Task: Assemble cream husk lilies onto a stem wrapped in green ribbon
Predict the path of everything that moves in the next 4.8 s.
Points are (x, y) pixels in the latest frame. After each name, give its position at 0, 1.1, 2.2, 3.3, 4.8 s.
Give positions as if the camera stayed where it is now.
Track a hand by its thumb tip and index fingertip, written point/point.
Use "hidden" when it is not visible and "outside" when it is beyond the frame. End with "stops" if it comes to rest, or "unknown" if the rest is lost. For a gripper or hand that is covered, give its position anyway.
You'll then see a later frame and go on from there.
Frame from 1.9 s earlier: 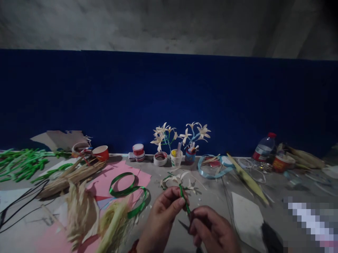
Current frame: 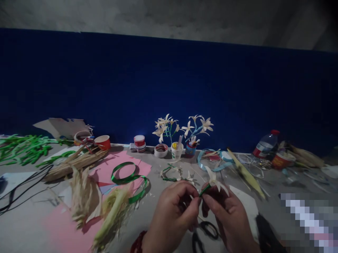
cream husk lily with green stem: (209, 186) (205, 190) (196, 186) (164, 169) hidden
left hand: (198, 198)/(198, 205) (202, 205)/(195, 211) (193, 199)/(188, 206) (163, 183)/(162, 185) unknown
right hand: (203, 195)/(205, 195) (200, 195)/(203, 201) (192, 192)/(194, 196) (189, 202)/(187, 208) unknown

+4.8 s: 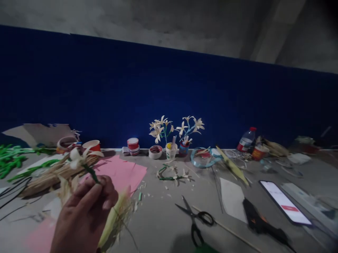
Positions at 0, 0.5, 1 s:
cream husk lily with green stem: hidden (126, 167) (150, 168)
green satin ribbon: hidden (185, 216) (188, 204)

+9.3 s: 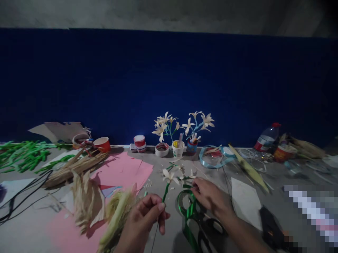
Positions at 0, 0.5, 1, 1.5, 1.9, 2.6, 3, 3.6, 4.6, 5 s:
cream husk lily with green stem: (168, 183) (178, 182) (186, 183) (190, 183) (191, 184) (191, 185) (193, 185) (195, 185) (193, 186) (192, 185)
green satin ribbon: (188, 209) (189, 218) (186, 235) (178, 237) (178, 240) (180, 240) (182, 238) (179, 237) (143, 236) (138, 235)
left hand: (166, 202)/(161, 209) (176, 198)/(172, 204) (183, 200)/(179, 205) (187, 202)/(183, 208) (188, 203)/(183, 209) (188, 204)/(183, 211) (189, 203)/(184, 211) (190, 208)/(186, 213) stops
right hand: (191, 185)/(191, 184) (206, 199)/(205, 198) (200, 214)/(197, 193) (193, 202)/(199, 210) (189, 199)/(193, 209) (188, 197)/(194, 204) (190, 196)/(191, 195) (188, 198)/(192, 199) (191, 199)/(194, 201) (190, 199)/(195, 205)

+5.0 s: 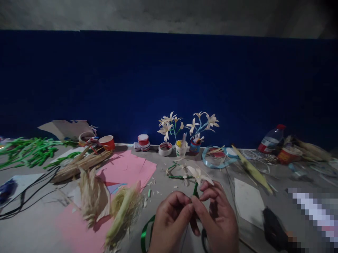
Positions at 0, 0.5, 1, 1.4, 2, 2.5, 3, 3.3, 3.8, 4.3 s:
cream husk lily with green stem: (197, 183) (199, 185) (200, 185) (202, 186) (203, 183) (195, 180) (188, 179) stops
green satin ribbon: (147, 228) (151, 214) (151, 217) (153, 217) (157, 209) (190, 190) (191, 193) (191, 197) (179, 209) (190, 192)
left hand: (194, 204)/(190, 209) (194, 204)/(192, 215) (196, 204)/(192, 213) (197, 206)/(192, 215) (198, 206)/(196, 206) (196, 192)/(195, 191) (189, 187)/(189, 192) (189, 187)/(187, 195) (187, 190)/(189, 190) (188, 189)/(189, 198)
right hand: (195, 197)/(200, 203) (196, 198)/(197, 205) (198, 198)/(198, 204) (197, 198)/(200, 207) (198, 193)/(202, 201) (199, 193)/(197, 194) (195, 194)/(195, 198) (195, 197)/(194, 200) (196, 196)/(198, 202) (196, 195)/(194, 201)

